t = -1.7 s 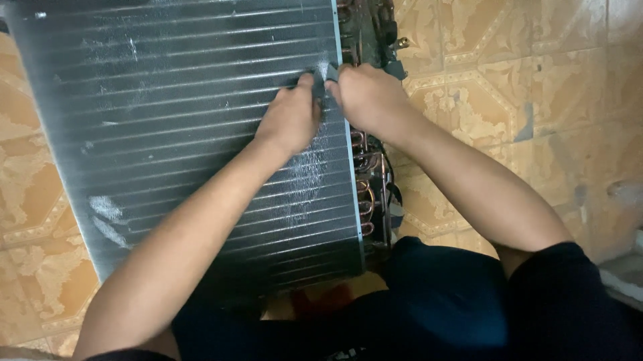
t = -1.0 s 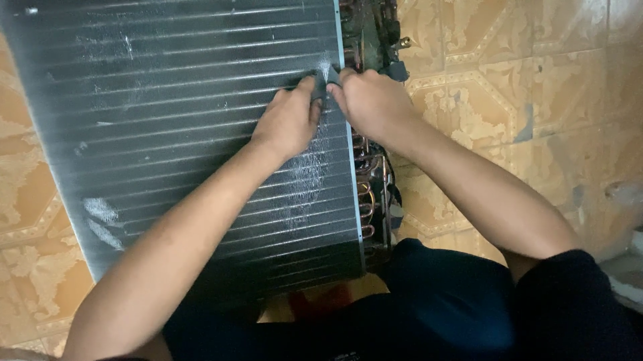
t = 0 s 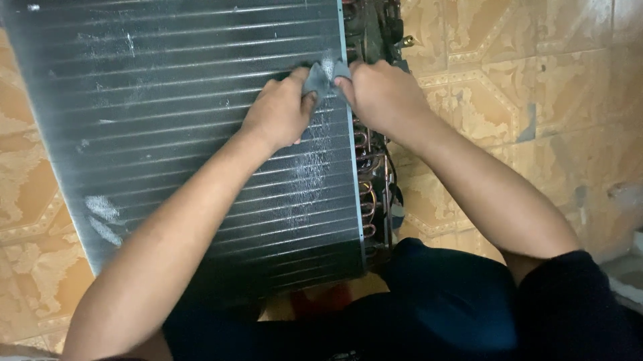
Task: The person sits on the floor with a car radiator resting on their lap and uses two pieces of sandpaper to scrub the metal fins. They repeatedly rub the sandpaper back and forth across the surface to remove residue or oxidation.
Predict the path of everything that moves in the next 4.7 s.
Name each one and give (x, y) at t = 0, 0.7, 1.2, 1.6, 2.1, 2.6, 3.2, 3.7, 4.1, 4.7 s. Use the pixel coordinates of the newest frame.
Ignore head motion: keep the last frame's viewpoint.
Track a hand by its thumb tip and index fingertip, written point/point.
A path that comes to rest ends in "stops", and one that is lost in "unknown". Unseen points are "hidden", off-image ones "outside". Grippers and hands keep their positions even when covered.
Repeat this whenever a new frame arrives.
right hand: (341, 80)/(360, 89) (345, 85)/(360, 95) (341, 88)/(355, 96) (338, 70)/(359, 85) (338, 83)/(357, 93) (339, 83)/(355, 91) (337, 86)/(353, 93) (335, 87)/(350, 97) stops

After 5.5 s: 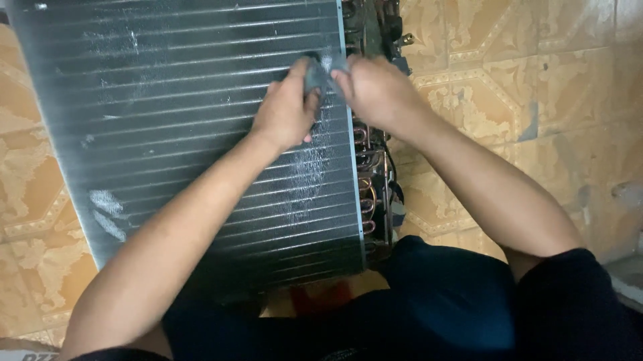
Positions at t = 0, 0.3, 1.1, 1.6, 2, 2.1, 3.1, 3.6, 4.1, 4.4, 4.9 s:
gray flat scraping piece: (313, 75) (307, 75) (319, 82) (317, 62) (312, 83) (313, 85) (314, 81) stops
gray flat scraping piece: (339, 68) (340, 59) (337, 69) (341, 52) (343, 76) (341, 75) (339, 71) stops
left hand: (313, 96)/(310, 60) (299, 92)/(299, 61) (308, 99)/(308, 64) (314, 82)/(315, 45) (305, 100)/(306, 65) (309, 100)/(310, 66) (304, 99)/(304, 65) stops
right hand: (337, 70)/(350, 88) (341, 62)/(360, 71) (337, 77)/(353, 87) (341, 54)/(362, 65) (341, 78)/(358, 95) (340, 78)/(358, 92) (338, 78)/(355, 85) (337, 78)/(355, 93) (338, 79)/(355, 94) (337, 81)/(355, 95) (337, 77)/(354, 89)

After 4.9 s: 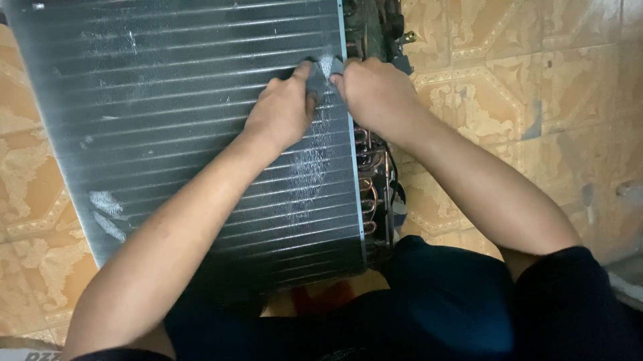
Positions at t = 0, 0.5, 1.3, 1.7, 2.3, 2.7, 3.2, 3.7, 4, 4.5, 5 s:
gray flat scraping piece: (315, 79) (313, 77) (311, 72) (314, 78) (314, 78) (313, 76) (307, 70) (311, 67) (316, 69) (311, 67) (291, 66)
gray flat scraping piece: (337, 68) (331, 64) (341, 61) (338, 64) (334, 65) (332, 63) (343, 59) (339, 57) (334, 60) (337, 61) (353, 56)
left hand: (304, 98)/(301, 62) (302, 96)/(302, 62) (303, 87)/(302, 50) (303, 94)/(303, 60) (303, 95)/(301, 61) (303, 97)/(302, 59) (304, 87)/(303, 58) (307, 85)/(304, 57) (308, 90)/(305, 60) (312, 85)/(304, 55) (287, 79)/(287, 47)
right hand: (337, 76)/(354, 89) (347, 86)/(345, 92) (340, 68)/(363, 73) (338, 71)/(357, 78) (334, 75)/(354, 82) (332, 73)/(351, 81) (350, 63)/(363, 76) (347, 61)/(358, 73) (338, 71)/(353, 82) (335, 61)/(348, 83) (354, 57)/(371, 71)

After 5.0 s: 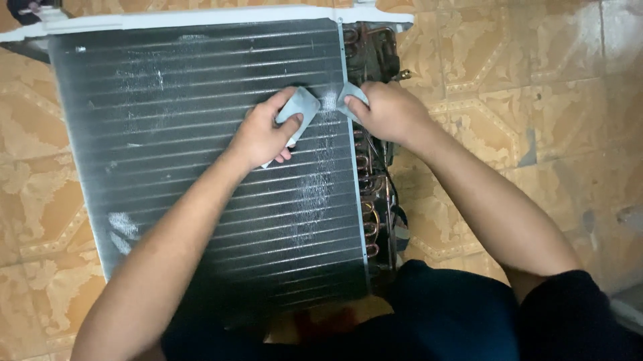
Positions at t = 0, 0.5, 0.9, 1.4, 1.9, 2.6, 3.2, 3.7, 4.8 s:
gray flat scraping piece: (299, 108) (297, 112) (300, 114) (291, 128) (259, 201) (234, 272) (242, 258) (250, 233) (276, 191)
gray flat scraping piece: (352, 99) (360, 66) (352, 81) (363, 63) (417, 114) (444, 200) (359, 277) (346, 189) (337, 160)
left hand: (296, 119)/(296, 93) (296, 119)/(294, 101) (301, 125)/(297, 104) (289, 142)/(284, 116) (253, 206)/(244, 185) (240, 307)/(214, 259) (235, 282)/(242, 243) (249, 260)/(246, 227) (272, 213)/(263, 177)
right hand: (353, 100)/(367, 111) (356, 60)/(376, 79) (345, 79)/(366, 85) (363, 76)/(381, 78) (416, 114)/(430, 119) (433, 244)/(440, 173) (370, 317)/(364, 265) (359, 222)/(365, 183) (356, 188)/(356, 149)

